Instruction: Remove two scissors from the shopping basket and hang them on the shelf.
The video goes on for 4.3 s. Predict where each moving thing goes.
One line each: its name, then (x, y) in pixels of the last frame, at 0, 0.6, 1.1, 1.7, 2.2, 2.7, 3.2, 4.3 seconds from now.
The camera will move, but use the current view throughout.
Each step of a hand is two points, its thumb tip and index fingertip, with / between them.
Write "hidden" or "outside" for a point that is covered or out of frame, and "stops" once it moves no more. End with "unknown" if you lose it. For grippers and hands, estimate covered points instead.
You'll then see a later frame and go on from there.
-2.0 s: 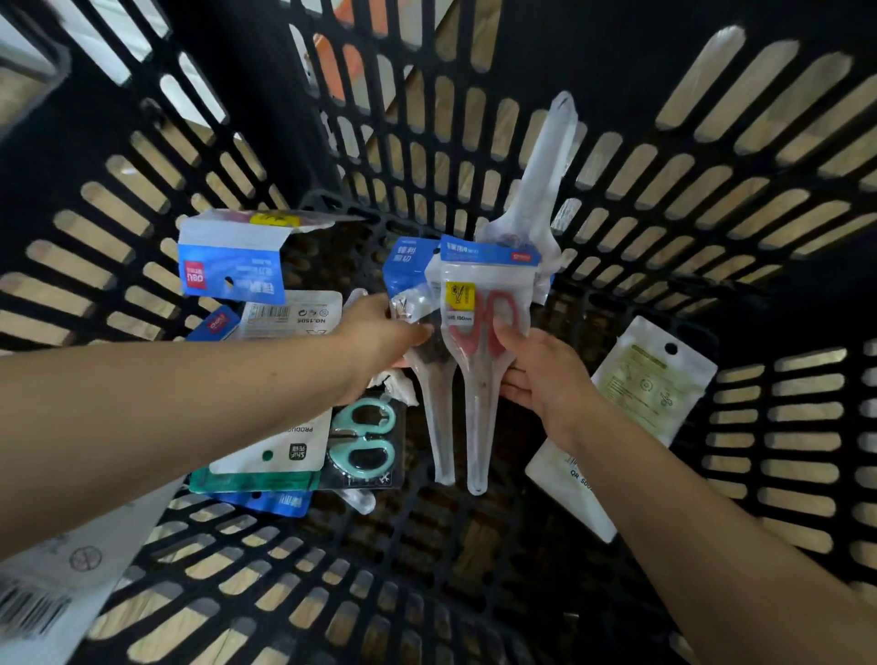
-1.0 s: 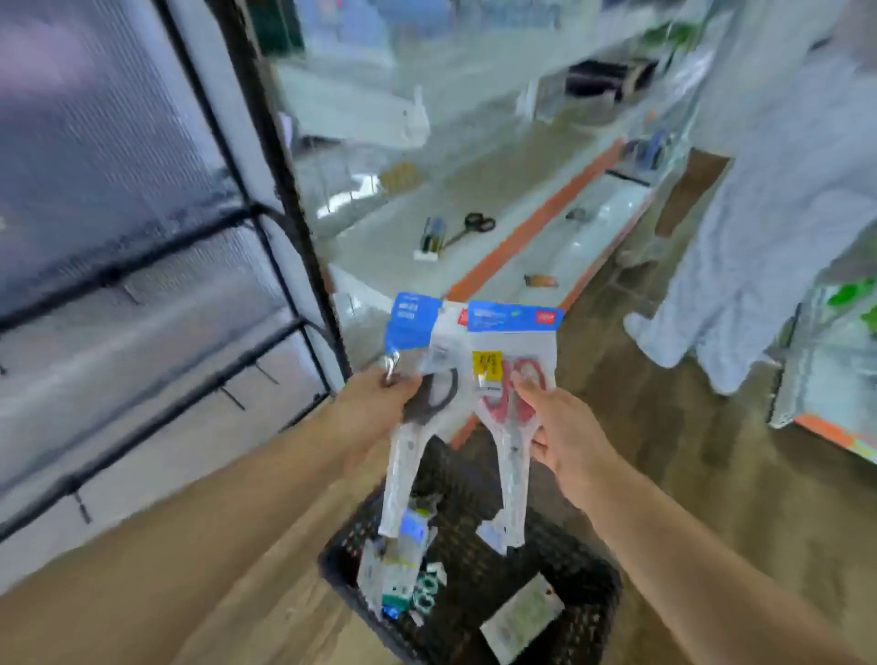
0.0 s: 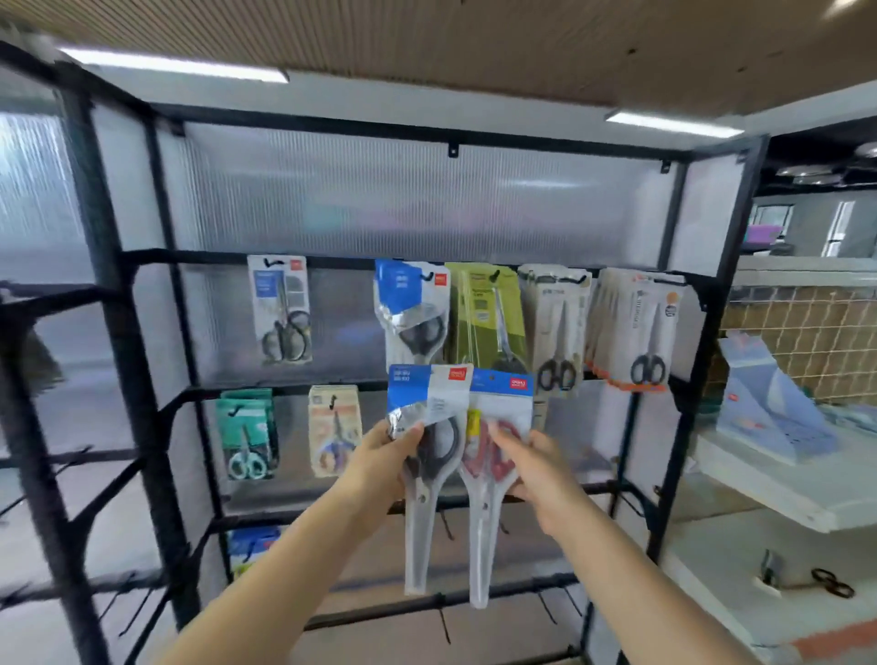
black-handled scissors in blue and white pouch: (429, 452) (373, 414) (417, 351) (422, 336) (430, 337) (426, 337) (409, 372) (409, 372)
red-handled scissors in blue-topped pouch: (493, 459) (453, 401) (489, 329) (488, 305) (485, 303) (477, 306) (422, 321) (236, 580)
left hand: (420, 426)/(431, 424) (364, 387)/(370, 392) (409, 302)/(413, 325) (411, 290)/(410, 322) (416, 287)/(421, 316) (408, 288)/(414, 319) (373, 306)/(374, 344) (237, 615)/(242, 614)
right hand: (483, 424)/(483, 432) (451, 353)/(446, 367) (494, 282)/(493, 301) (495, 257)/(495, 269) (494, 253)/(494, 266) (483, 258)/(483, 265) (415, 273)/(414, 283) (240, 513)/(241, 520)

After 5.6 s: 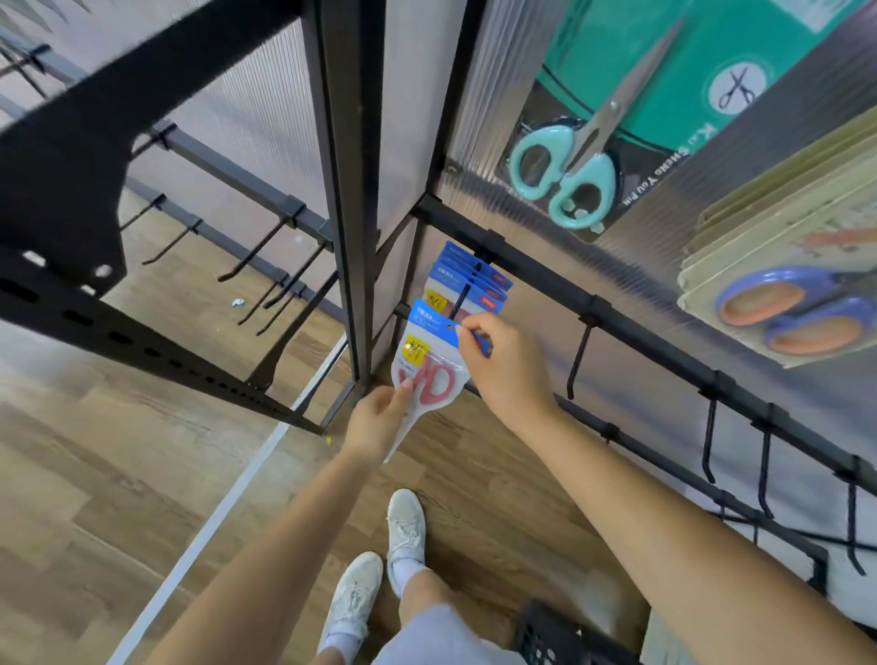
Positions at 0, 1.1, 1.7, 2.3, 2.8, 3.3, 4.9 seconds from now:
red-handled scissors in blue-topped pouch: (428, 377) (451, 315) (451, 315) hidden hidden hidden hidden
left hand: (407, 378)/(410, 406) (431, 347)/(424, 343) outside outside outside outside outside
right hand: (457, 330)/(460, 330) (494, 333)/(501, 301) outside outside outside outside outside

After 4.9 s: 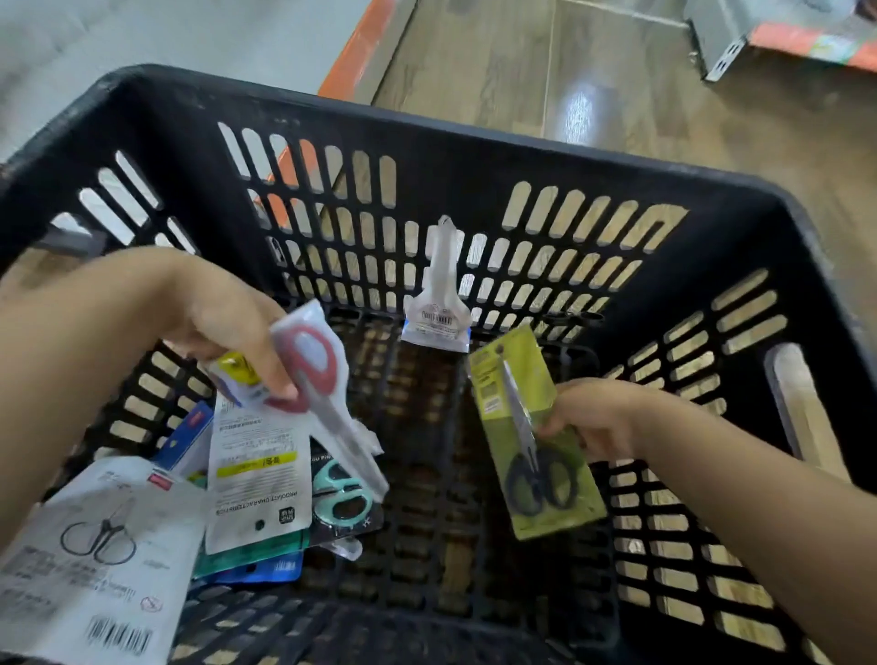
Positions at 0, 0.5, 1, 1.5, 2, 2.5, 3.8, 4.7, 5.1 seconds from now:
red-handled scissors in blue-topped pouch: (308, 377) (376, 422) (387, 411) (403, 409) (408, 407) (420, 408) (315, 196) hidden hidden
black scissors on yellow-green card: (532, 432) (488, 440) (488, 441) (488, 441) (493, 436) (491, 437) (514, 305) hidden hidden
left hand: (278, 417)/(280, 396) (374, 419)/(361, 359) (403, 407)/(367, 444) (412, 393)/(372, 405) (419, 353)/(397, 372) (413, 358)/(418, 362) (347, 174)/(367, 182) unknown
right hand: (545, 435)/(521, 426) (498, 427)/(491, 426) (497, 420)/(496, 421) (495, 417)/(496, 420) (471, 377)/(481, 391) (489, 369)/(484, 375) (506, 163)/(487, 181) unknown

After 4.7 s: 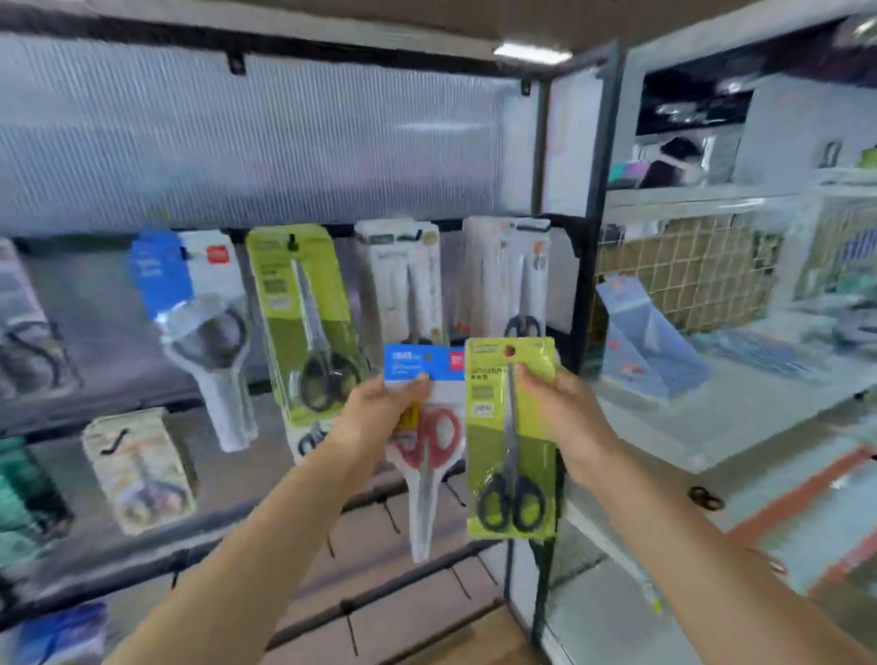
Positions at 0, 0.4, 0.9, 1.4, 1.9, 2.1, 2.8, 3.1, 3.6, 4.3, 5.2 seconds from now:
red-handled scissors in blue-topped pouch: (426, 439) (258, 410) (202, 394) (201, 380) (196, 381) (177, 393) outside outside outside outside outside
black scissors on yellow-green card: (511, 439) (321, 354) (299, 318) (301, 328) (268, 333) (268, 333) hidden hidden hidden hidden hidden
left hand: (438, 379)/(438, 387) (233, 335)/(247, 333) (169, 317)/(184, 317) (166, 303)/(178, 301) (159, 304)/(173, 301) (135, 321)/(151, 318) outside outside outside outside outside
right hand: (512, 367)/(501, 370) (323, 257)/(371, 262) (298, 230)/(349, 237) (299, 245)/(318, 269) (266, 225)/(276, 208) (163, 256)/(168, 237) outside outside outside (54, 650)/(61, 651) (89, 639)/(107, 617)

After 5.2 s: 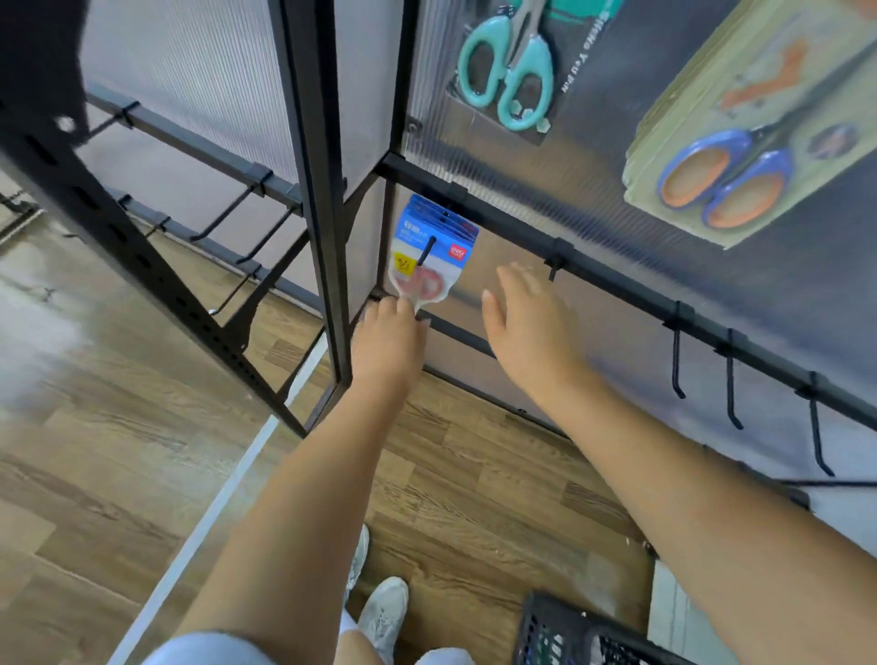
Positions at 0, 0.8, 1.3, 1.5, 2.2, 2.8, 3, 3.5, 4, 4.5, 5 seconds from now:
small black scissors on cream card: hidden hidden outside outside outside (566, 647) (581, 659) outside outside outside outside
left hand: (421, 316)/(402, 310) outside outside outside outside (578, 663)/(575, 637) (590, 663)/(583, 649) outside outside outside outside/(577, 664)
right hand: (489, 290)/(499, 273) outside outside outside outside outside outside outside outside stops

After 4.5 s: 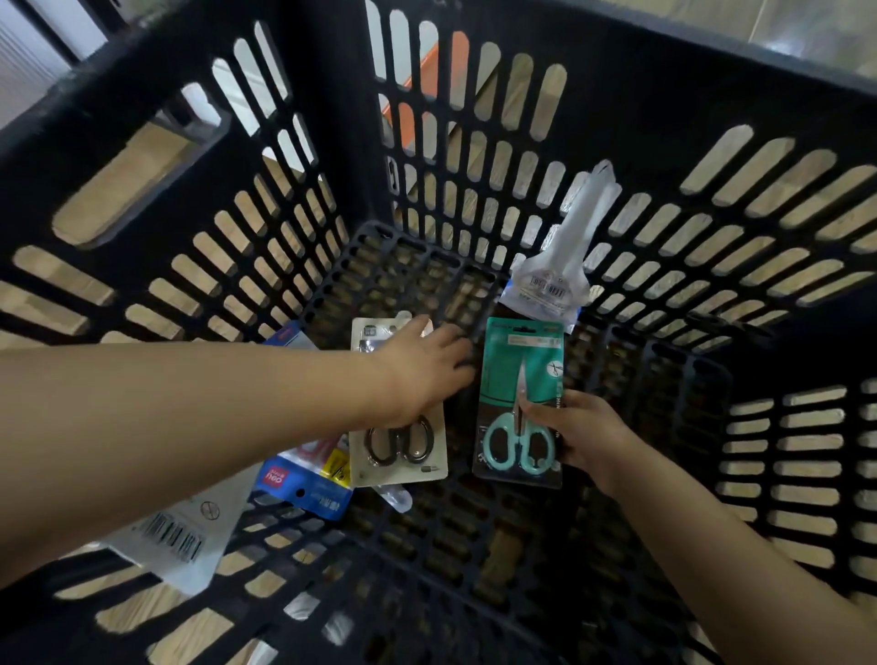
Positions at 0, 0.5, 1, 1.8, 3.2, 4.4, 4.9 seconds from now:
small black scissors on cream card: (397, 404) (402, 402) (426, 385) hidden hidden hidden hidden
left hand: (423, 391)/(466, 362) (407, 354)/(376, 365) (437, 375)/(434, 344) unknown
right hand: (515, 401)/(516, 399) (515, 401)/(516, 399) (503, 383)/(501, 385) unknown

